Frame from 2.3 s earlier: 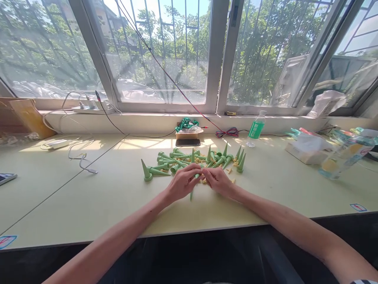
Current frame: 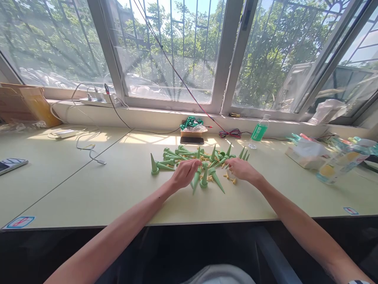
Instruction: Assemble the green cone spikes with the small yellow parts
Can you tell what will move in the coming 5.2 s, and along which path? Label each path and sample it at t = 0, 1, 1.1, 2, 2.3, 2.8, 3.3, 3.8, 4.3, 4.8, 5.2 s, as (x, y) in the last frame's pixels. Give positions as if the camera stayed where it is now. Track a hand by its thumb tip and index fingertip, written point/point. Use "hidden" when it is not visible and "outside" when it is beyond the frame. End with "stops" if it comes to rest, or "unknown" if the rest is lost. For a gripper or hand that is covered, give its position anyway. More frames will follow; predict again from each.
left hand: (197, 162)/(202, 168) (197, 160)/(200, 166) (196, 159)/(200, 166) (181, 152)/(182, 153) (177, 151)/(178, 152) (175, 166)/(175, 168) (169, 167)/(171, 168) (169, 167)/(170, 170) (183, 154)/(183, 157) (196, 162)/(197, 163) (198, 165)/(201, 166)
right hand: (232, 168)/(226, 168) (211, 160)/(203, 160) (211, 160)/(203, 159) (209, 159)/(204, 159) (209, 160)/(204, 160) (209, 161)/(204, 162) (209, 162)/(204, 163) (208, 162)/(203, 164) (210, 158)/(205, 158) (205, 163)/(200, 158) (205, 163)/(200, 163)

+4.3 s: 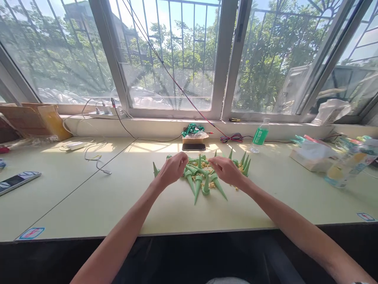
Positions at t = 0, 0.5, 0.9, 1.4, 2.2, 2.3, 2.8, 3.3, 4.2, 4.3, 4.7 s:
green cone spike: (206, 186) (206, 186) (206, 186) (206, 186) (207, 178) (204, 175) (198, 169) stops
small yellow part: hidden (203, 165) (207, 164) (211, 162) (210, 162) (210, 163) (210, 164) (207, 165) stops
left hand: (186, 160)/(186, 163) (198, 169)/(200, 169) (200, 171)/(203, 172) (205, 174)/(204, 174) (209, 184)/(203, 187) (207, 180)/(203, 183) (203, 171)/(202, 173) stops
right hand: (212, 164)/(207, 164) (207, 169)/(202, 164) (208, 169)/(202, 170) (214, 164)/(209, 164) (212, 164)/(209, 166) stops

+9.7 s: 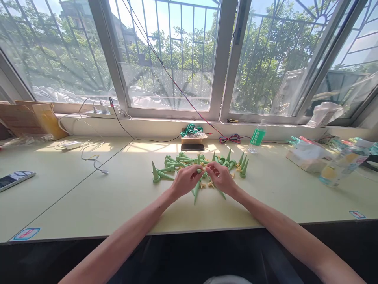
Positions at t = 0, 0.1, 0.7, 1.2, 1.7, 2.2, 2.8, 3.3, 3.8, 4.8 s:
right hand: (207, 169)/(206, 170) (207, 170)/(206, 169) (206, 169)/(206, 169) (207, 169)/(206, 171) (207, 168)/(208, 174) stops

